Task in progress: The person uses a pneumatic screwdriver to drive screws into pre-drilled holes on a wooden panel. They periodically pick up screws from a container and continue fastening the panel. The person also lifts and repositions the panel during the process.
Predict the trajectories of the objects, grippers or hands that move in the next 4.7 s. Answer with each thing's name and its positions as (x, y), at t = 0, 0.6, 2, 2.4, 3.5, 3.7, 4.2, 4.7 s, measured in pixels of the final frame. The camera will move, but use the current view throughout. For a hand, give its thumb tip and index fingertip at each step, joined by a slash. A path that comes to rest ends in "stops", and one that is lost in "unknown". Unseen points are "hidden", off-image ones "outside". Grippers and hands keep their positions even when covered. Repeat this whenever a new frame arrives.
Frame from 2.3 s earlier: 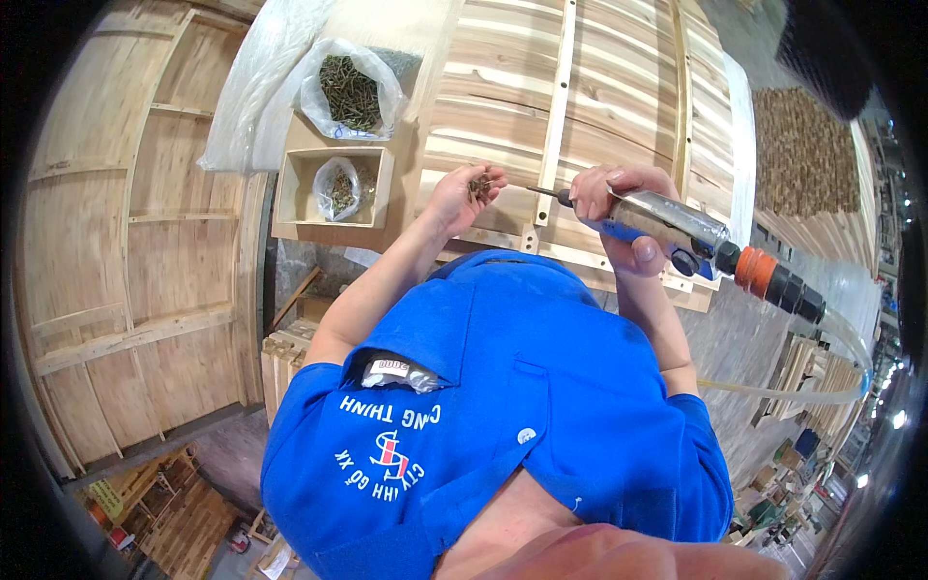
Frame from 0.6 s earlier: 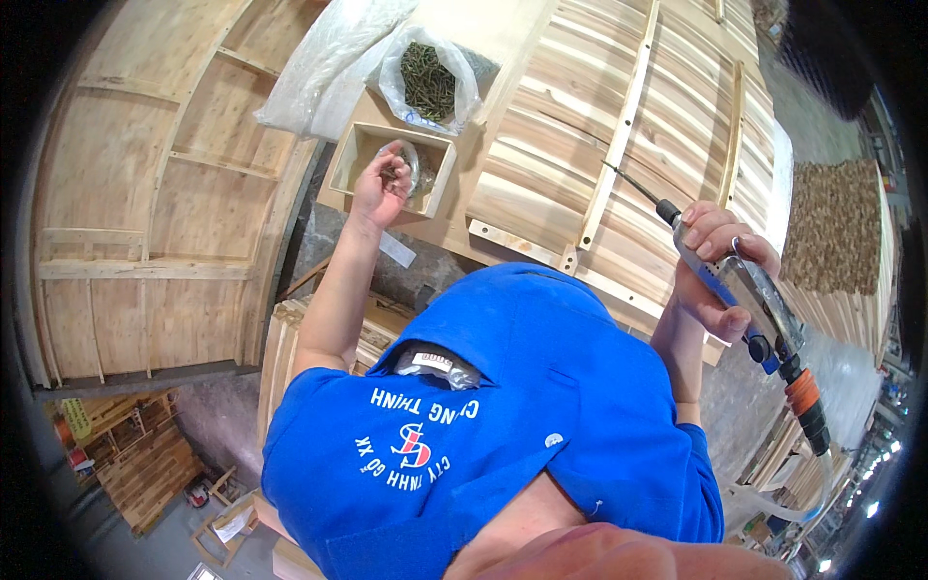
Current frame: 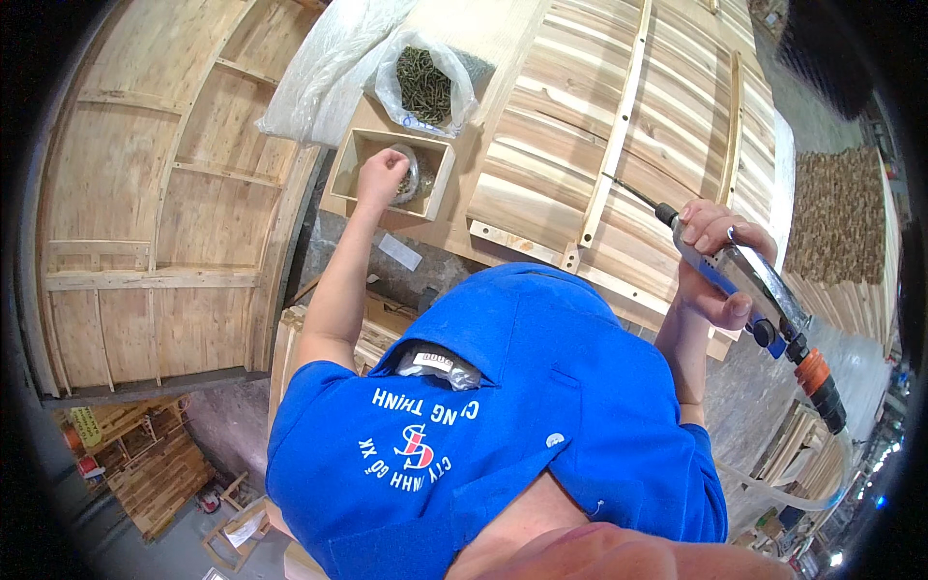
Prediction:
pneumatic screwdriver with air hose: (745, 290) (772, 312) (802, 341) (771, 297) (737, 301) (752, 296) (802, 329) (798, 333)
left hand: (402, 157)/(399, 158) (391, 164)/(391, 160) (704, 282)/(705, 277) (688, 296)/(695, 287) (699, 262)/(704, 214) (696, 265)/(698, 225) (661, 233)/(664, 233) (661, 238)/(665, 239)
right hand: (742, 311)/(744, 226) (764, 334)/(772, 258) (783, 340)/(787, 301) (751, 298)/(754, 280) (713, 301)/(718, 275) (727, 296)/(729, 272) (784, 323)/(787, 286) (782, 337)/(780, 286)

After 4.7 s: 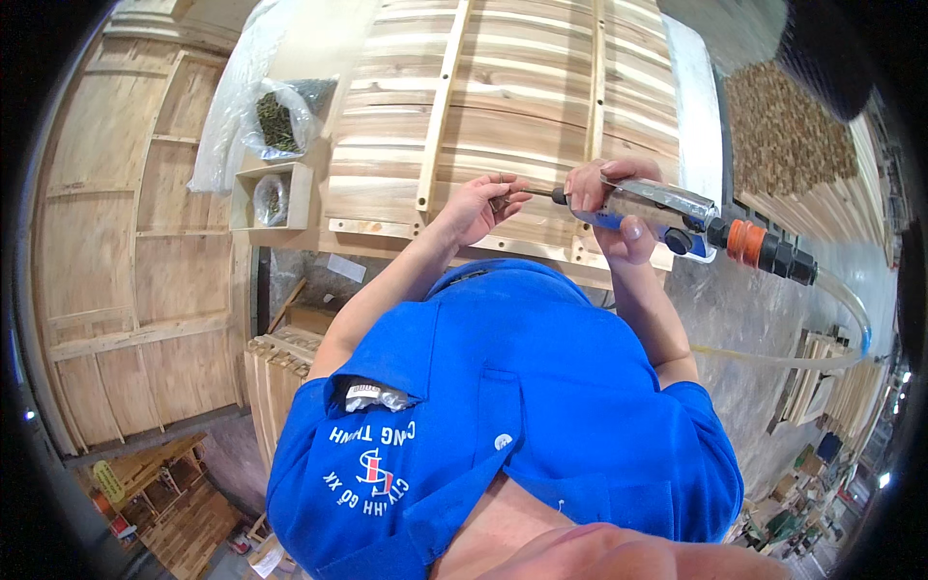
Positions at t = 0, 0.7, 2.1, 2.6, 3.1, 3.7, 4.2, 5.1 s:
pneumatic screwdriver with air hose: (667, 217) (447, 161) (305, 119) (275, 149) (286, 137) (346, 111) (360, 114) (444, 70)
handful of screws: (500, 202) (384, 198) (337, 152) (337, 157) (331, 160) hidden hidden hidden
left hand: (506, 178)/(516, 179) (387, 172)/(392, 177) (332, 124)/(344, 119) (327, 126)/(338, 125) (317, 130)/(333, 125) (274, 192)/(282, 186) (281, 202)/(280, 203) (399, 127)/(405, 122)
right hand: (628, 229)/(609, 163) (448, 177)/(412, 120) (318, 139)/(296, 81) (278, 174)/(270, 109) (295, 170)/(276, 100) (350, 129)/(340, 65) (363, 130)/(355, 69) (439, 91)/(423, 35)

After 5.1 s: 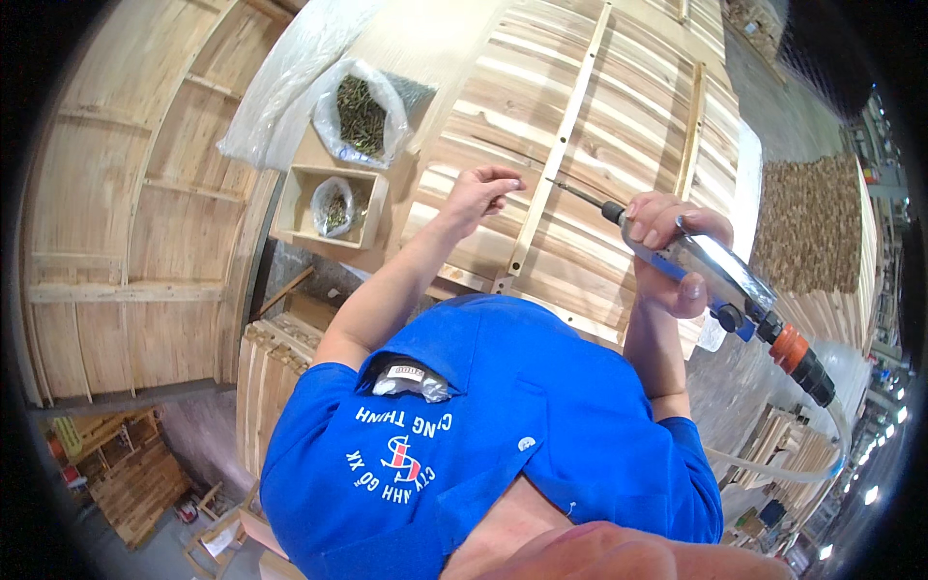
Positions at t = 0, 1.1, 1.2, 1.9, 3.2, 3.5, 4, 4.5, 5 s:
pneumatic screwdriver with air hose: (708, 278) (666, 169) (663, 165) (637, 95) (661, 203) (652, 226) (710, 240) (741, 241) (738, 236)
handful of screws: hidden hidden hidden hidden (499, 198) (488, 213) hidden hidden hidden
left hand: (515, 183)/(519, 178) (557, 166)/(561, 159) (560, 164)/(564, 157) (568, 162)/(571, 144) (501, 172)/(509, 173) (488, 191)/(503, 187) (343, 191)/(347, 190) (339, 209)/(334, 204) (339, 189)/(336, 189)
right hand: (698, 294)/(693, 215) (636, 161)/(637, 128) (635, 155)/(635, 124) (599, 83)/(603, 75) (639, 198)/(625, 146) (626, 223)/(616, 161) (695, 236)/(693, 170) (734, 238)/(732, 183) (732, 232)/(728, 175)

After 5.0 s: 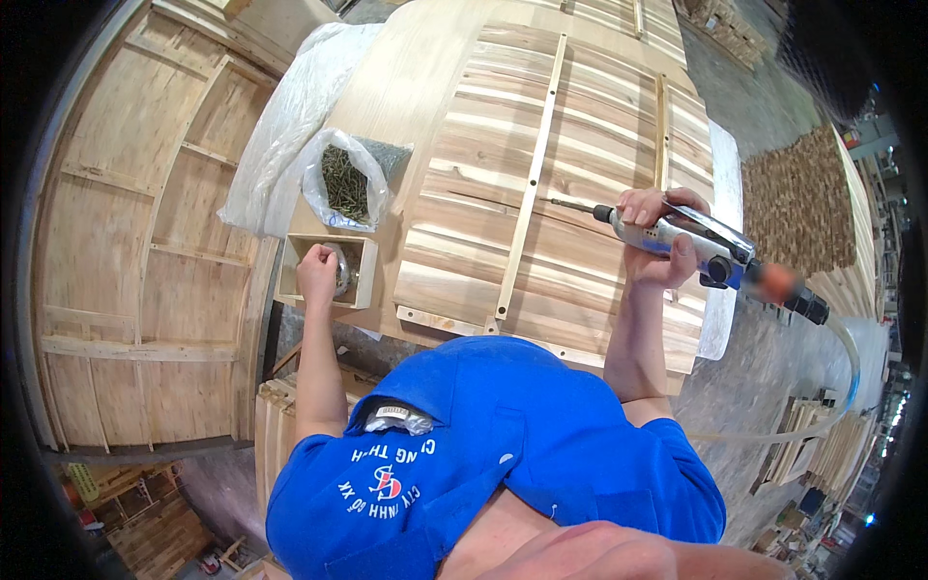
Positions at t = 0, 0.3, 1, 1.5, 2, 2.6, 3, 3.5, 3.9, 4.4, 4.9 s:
pneumatic screwdriver with air hose: (693, 246) (697, 242) (676, 195) (653, 125) (627, 112) (620, 113) (608, 39) (567, 37) (603, 59) (653, 193) (639, 288)
handful of screws: hidden hidden hidden hidden hidden hidden hidden (523, 127) (491, 185) (484, 212) (467, 252)
left hand: (331, 254)/(329, 255) (332, 251)/(330, 246) (519, 169)/(524, 167) (504, 174)/(506, 172) (519, 148)/(523, 146) (530, 145)/(532, 141) (556, 103)/(558, 92) (529, 113)/(530, 112) (495, 167)/(500, 165) (495, 185)/(499, 186) (469, 216)/(486, 234)
right hand: (686, 245)/(675, 189) (683, 242)/(672, 186) (652, 193)/(646, 147) (639, 117)/(631, 87) (608, 110)/(604, 88) (593, 108)/(591, 87) (583, 33)/(582, 32) (545, 39)/(548, 43) (571, 53)/(573, 48) (644, 201)/(625, 152) (665, 305)/(640, 229)

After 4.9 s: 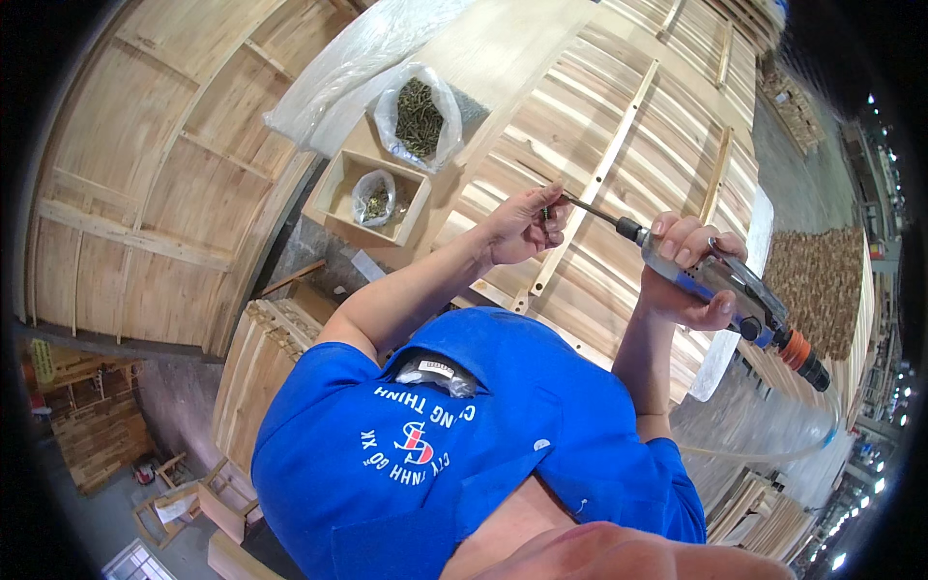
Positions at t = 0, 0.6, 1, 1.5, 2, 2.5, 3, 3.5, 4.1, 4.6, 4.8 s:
pneumatic screwdriver with air hose: (713, 287) (747, 319) (752, 318) (749, 286) (759, 256) (731, 171) (714, 32) (697, 22) (692, 29) (713, 108) (714, 152)
handful of screws: (542, 216) hidden hidden hidden hidden hidden hidden hidden (621, 75) (596, 110) (575, 148)
left hand: (555, 183)/(566, 206) (382, 195)/(382, 190) (382, 193)/(381, 192) (485, 160)/(487, 156) (600, 154)/(607, 150) (617, 142)/(624, 134) (660, 74)/(664, 62) (656, 72)/(661, 62) (628, 66)/(627, 65) (605, 96)/(610, 100) (587, 127)/(593, 131)
right hand: (729, 308)/(727, 239) (757, 354)/(776, 280) (758, 344)/(774, 274) (754, 313)/(761, 247) (749, 265)/(752, 211) (716, 155)/(714, 129) (699, 21)/(697, 22) (690, 12)/(689, 19) (682, 19)/(682, 23) (703, 100)/(700, 79) (713, 152)/(706, 119)

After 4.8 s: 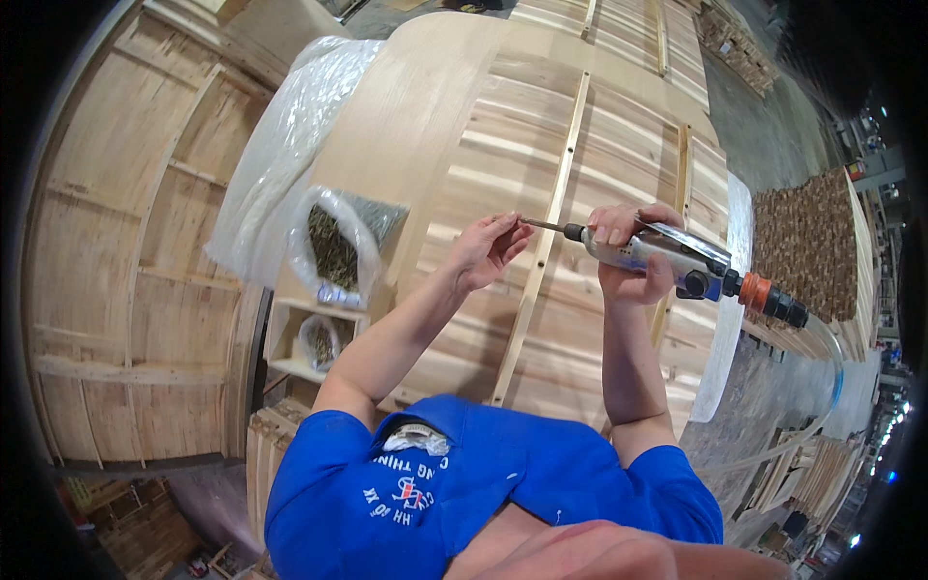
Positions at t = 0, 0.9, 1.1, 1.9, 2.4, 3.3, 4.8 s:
pneumatic screwdriver with air hose: (661, 261) (609, 551) (634, 565) (693, 549) (732, 542) (745, 464) (735, 296)
handful of screws: (502, 244) (434, 380) hidden hidden hidden hidden hidden
left hand: (510, 214)/(518, 215) (433, 354)/(446, 358) (343, 340)/(353, 332) (322, 332)/(319, 331) (478, 315)/(473, 303) (651, 354)/(657, 345) (625, 345)/(629, 342)
right hand: (659, 263)/(648, 207) (598, 556)/(620, 514) (628, 570)/(660, 537) (674, 552)/(707, 505) (721, 543)/(747, 503) (733, 459)/(746, 418) (718, 288)/(713, 285)

